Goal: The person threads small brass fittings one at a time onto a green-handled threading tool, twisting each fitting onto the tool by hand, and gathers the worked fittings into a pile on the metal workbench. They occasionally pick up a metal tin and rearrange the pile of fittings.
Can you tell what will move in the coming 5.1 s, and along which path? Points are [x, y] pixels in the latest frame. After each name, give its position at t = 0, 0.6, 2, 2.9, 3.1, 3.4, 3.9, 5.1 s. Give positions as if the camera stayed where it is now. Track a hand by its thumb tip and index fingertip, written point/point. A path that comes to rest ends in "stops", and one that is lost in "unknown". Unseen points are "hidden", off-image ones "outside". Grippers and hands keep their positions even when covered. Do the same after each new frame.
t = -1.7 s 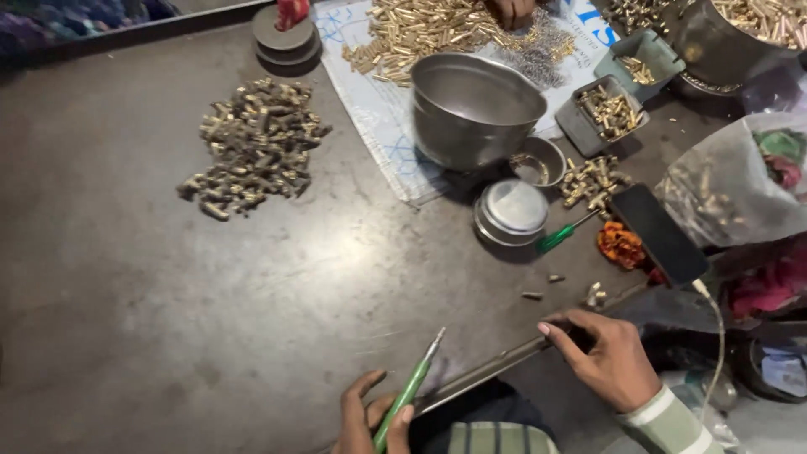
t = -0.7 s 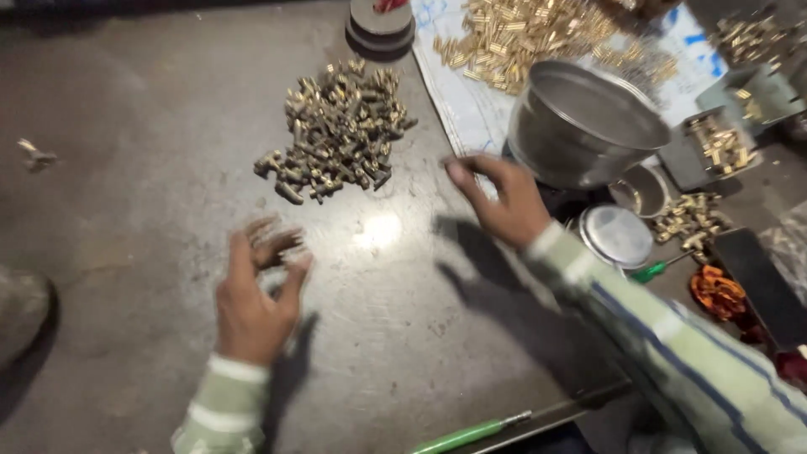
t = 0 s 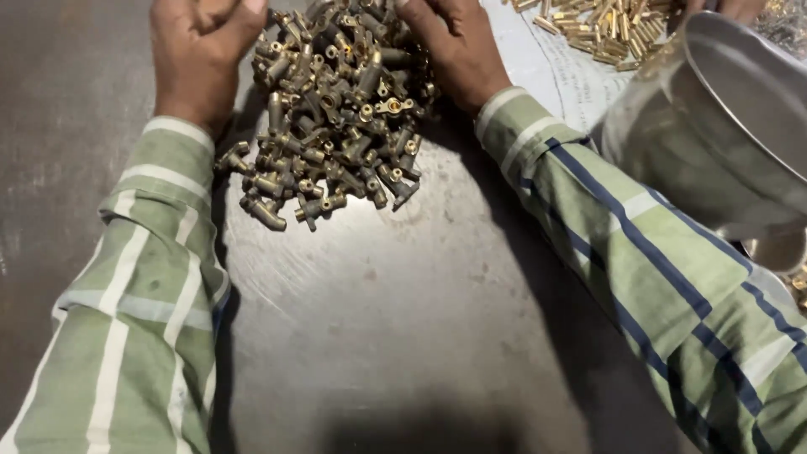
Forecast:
pile of dark brass fittings: [334, 113] [355, 140] [399, 328] outside stops
left hand: [253, 8]/[226, 19] [339, 49]/outside [382, 271]/[337, 197] [447, 302]/[405, 228] [442, 201]/[478, 128] [455, 219]/[464, 159] outside outside
right hand: outside [385, 61]/[379, 28] [414, 258]/[394, 220] [515, 394]/[465, 332] [529, 367]/[488, 328] [560, 365]/[539, 347] [558, 407]/[540, 377] outside

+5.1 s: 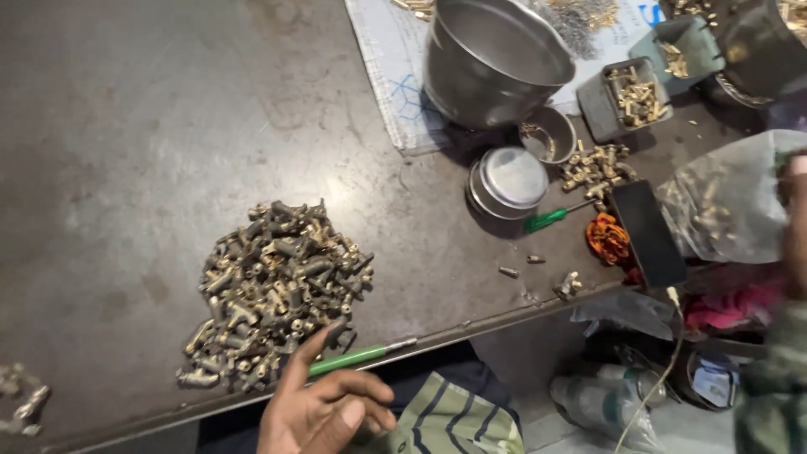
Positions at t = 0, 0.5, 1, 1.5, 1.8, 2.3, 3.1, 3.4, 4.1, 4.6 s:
large empty steel pot: [494, 61] [494, 61] [422, 58] [443, 23] [436, 47] stops
round steel grease tin: [504, 190] [504, 190] [504, 190] [504, 190] [504, 190] [504, 190] [504, 190] [504, 190] [471, 276] [502, 288]
round steel tin lid: [514, 177] [514, 177] [514, 177] [514, 177] [514, 177] [514, 177] [500, 172] [510, 171] [484, 199] [484, 199]
left hand: [355, 395]/[329, 329] [305, 436]/[325, 332] [324, 423]/[316, 337] [333, 416]/[319, 338] [336, 419]/[324, 338] [318, 428]/[303, 350] [293, 408]/[250, 359] [306, 401]/[263, 351] [386, 400]/[362, 312] [393, 412]/[376, 336]
right hand: [749, 177]/[748, 168] [502, 117]/[532, 70] [429, 149]/[440, 138] [449, 95]/[455, 75] [666, 137]/[674, 121] [501, 264]/[501, 246] [485, 195]/[510, 144] [488, 202]/[520, 140] [529, 221]/[435, 232] [551, 225]/[450, 222]

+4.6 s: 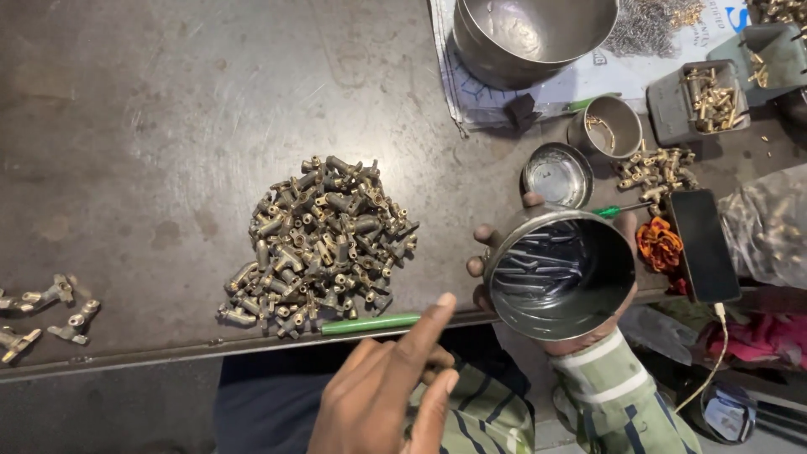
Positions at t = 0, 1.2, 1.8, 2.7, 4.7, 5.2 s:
round steel grease tin: [560, 274] [492, 275] [492, 279] [496, 247] [584, 173] [584, 173]
left hand: [442, 373]/[437, 296] [383, 333]/[429, 253] [436, 369]/[464, 296] [479, 413]/[500, 326] [397, 49]/outside [433, 349]/[402, 263]
right hand: [628, 214]/[521, 197] [546, 221]/[496, 223] [544, 225]/[494, 235] [547, 209]/[475, 187] [655, 223]/[680, 197] outside

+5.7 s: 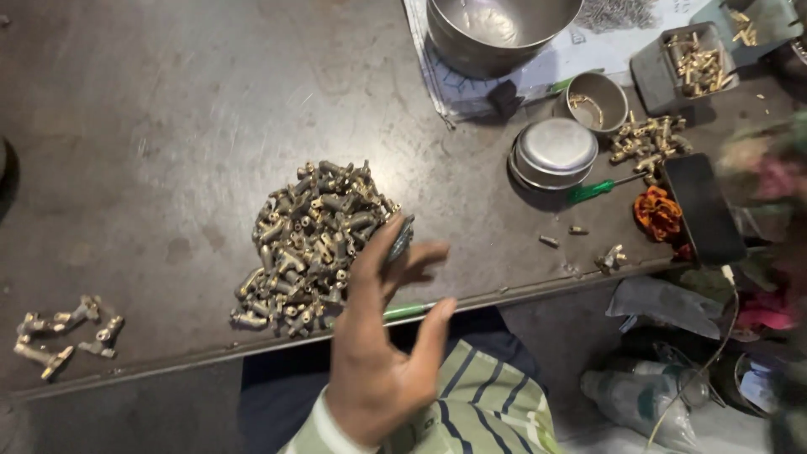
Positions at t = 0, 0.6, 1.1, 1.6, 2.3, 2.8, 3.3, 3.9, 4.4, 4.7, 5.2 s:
green-handled threading tool: [406, 311] [406, 311] [406, 311] [406, 311] [406, 311] [406, 311] [406, 311] [376, 318] [323, 340] [294, 343] [340, 331]
green and pink rag: [745, 192] [459, 243] [498, 273] [511, 273] hidden hidden hidden hidden hidden hidden hidden
brass valve fitting: hidden hidden hidden hidden hidden hidden hidden hidden hidden [337, 201] [413, 266]
left hand: [452, 305]/[395, 216] [435, 226]/[383, 153] [477, 287]/[449, 214] [482, 289]/[487, 229] [448, 292]/[362, 204] [392, 321]/[299, 247] [282, 362]/[183, 324] [323, 355]/[261, 306] [310, 359]/[265, 305] [273, 366]/[230, 327] [319, 365]/[277, 315]

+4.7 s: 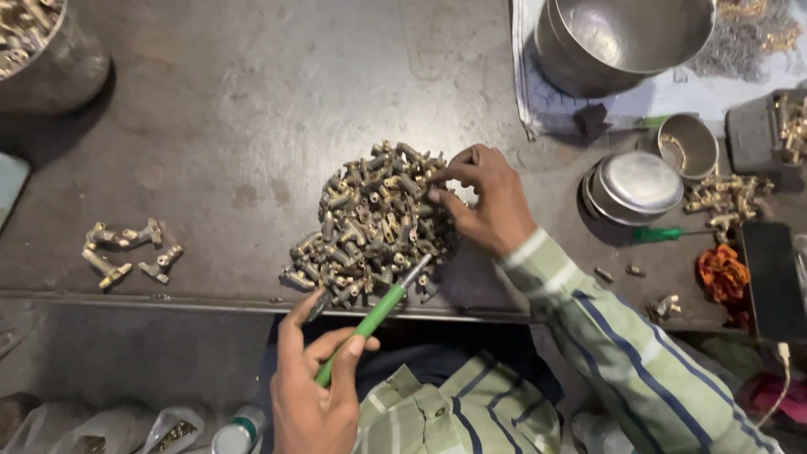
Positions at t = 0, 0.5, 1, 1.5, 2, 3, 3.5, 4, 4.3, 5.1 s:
green-handled threading tool: [376, 317] [438, 320] [466, 342] [436, 358] [423, 356] [582, 401] [588, 417] [588, 417] [578, 405] [501, 329]
brass valve fitting: [438, 192] [501, 272] [500, 281] [476, 310] [465, 314] [585, 355] [592, 374] [587, 369] [577, 353] [556, 275]
left hand: [353, 334]/[318, 286] [405, 344]/[376, 286] [429, 357]/[414, 305] [412, 369]/[397, 328] [406, 367]/[389, 328] [476, 375]/[466, 307] [489, 379]/[495, 313] [489, 381]/[490, 315] [503, 394]/[485, 310] [449, 347]/[456, 313]
right hand: [432, 197]/[434, 179] [500, 253]/[490, 252] [508, 293]/[495, 277] [480, 318]/[470, 302] [500, 287]/[486, 265] [551, 349]/[520, 300] [553, 376]/[517, 321] [550, 372]/[516, 315] [541, 354]/[518, 306] [579, 280]/[543, 248]

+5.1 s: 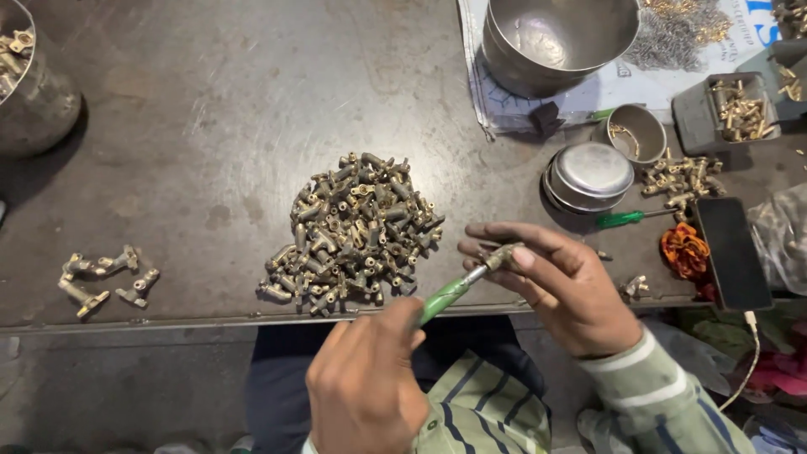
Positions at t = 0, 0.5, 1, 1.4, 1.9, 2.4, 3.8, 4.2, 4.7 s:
green-handled threading tool: [438, 303] [405, 302] [420, 315] [425, 316] [423, 329] [428, 322] [447, 345] [430, 319] [440, 345]
brass valve fitting: [502, 256] [471, 242] [488, 265] [491, 273] [492, 273] [493, 262] [563, 215] [500, 259] [499, 284]
left hand: [404, 333]/[405, 298] [379, 329]/[371, 293] [395, 340]/[383, 303] [390, 351]/[401, 319] [393, 339]/[383, 299] [414, 342]/[404, 305] [422, 343]/[434, 320] [421, 340]/[408, 292] [418, 351]/[408, 305]
right hand: [520, 256]/[489, 233] [511, 266]/[486, 248] [497, 271]/[482, 240] [504, 276]/[491, 266] [510, 270]/[481, 239] [514, 258]/[497, 245] [585, 215]/[567, 223] [521, 274]/[499, 248] [522, 272]/[504, 257]

